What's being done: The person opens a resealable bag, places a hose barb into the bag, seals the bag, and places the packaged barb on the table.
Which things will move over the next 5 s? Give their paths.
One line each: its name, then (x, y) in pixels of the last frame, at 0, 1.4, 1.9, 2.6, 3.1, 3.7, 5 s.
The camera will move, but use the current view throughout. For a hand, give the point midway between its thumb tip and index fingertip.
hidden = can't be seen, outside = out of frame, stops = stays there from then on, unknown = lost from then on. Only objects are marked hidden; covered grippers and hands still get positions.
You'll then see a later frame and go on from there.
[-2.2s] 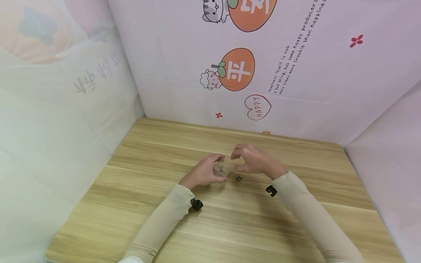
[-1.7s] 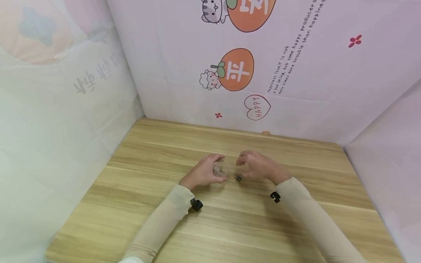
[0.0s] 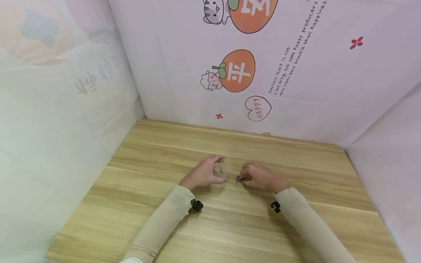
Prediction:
small dark screw: (241, 178) (242, 178) (242, 175) (238, 167) (229, 166) hidden hidden
right hand: (245, 182) (247, 180) (248, 176) (242, 168) (233, 168) (230, 167) (245, 174)

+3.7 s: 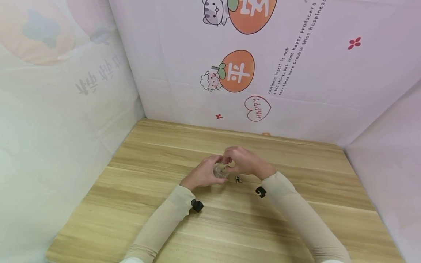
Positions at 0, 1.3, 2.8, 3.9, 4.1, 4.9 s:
small dark screw: hidden hidden (239, 177) (242, 173) (241, 170) (228, 165)
right hand: (230, 167) (244, 173) (242, 179) (247, 174) (247, 172) (232, 167)

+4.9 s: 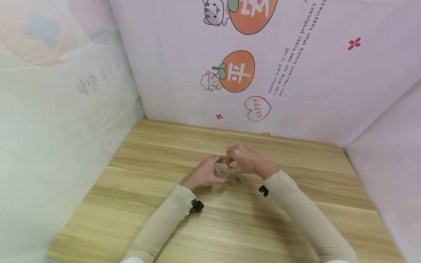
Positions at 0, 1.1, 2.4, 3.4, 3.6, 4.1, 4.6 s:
right hand: (233, 167) (237, 166) (245, 185) (245, 185) (245, 185) (246, 183) (247, 176)

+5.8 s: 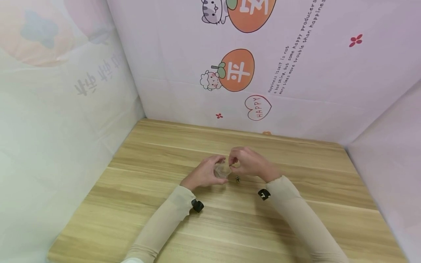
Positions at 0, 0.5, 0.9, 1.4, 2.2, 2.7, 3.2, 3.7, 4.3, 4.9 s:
small dark screw: hidden hidden hidden hidden hidden (239, 179) (238, 180) (240, 180) (241, 175) (238, 169)
right hand: (236, 167) (232, 166) (237, 165) (243, 169) (244, 181) (243, 182) (243, 183) (245, 181) (248, 176) (244, 171)

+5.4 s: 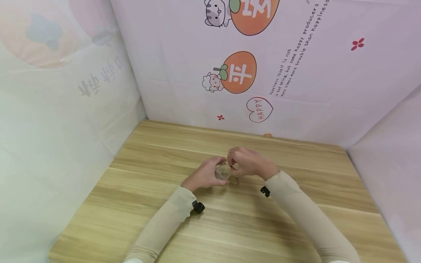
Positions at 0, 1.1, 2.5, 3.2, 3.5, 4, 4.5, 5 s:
right hand: (236, 169) (238, 167) (241, 176) (240, 177) (240, 179) (242, 178) (242, 179) (245, 177)

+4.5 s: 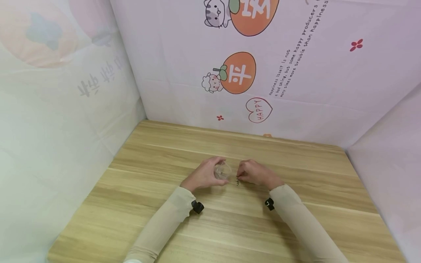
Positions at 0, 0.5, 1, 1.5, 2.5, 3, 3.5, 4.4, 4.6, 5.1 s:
small dark screw: (238, 178) (239, 177) (241, 175) (240, 168) (229, 167) hidden hidden hidden hidden hidden
right hand: (242, 179) (244, 177) (248, 174) (246, 169) (234, 167) (231, 165) (238, 167) (242, 185) stops

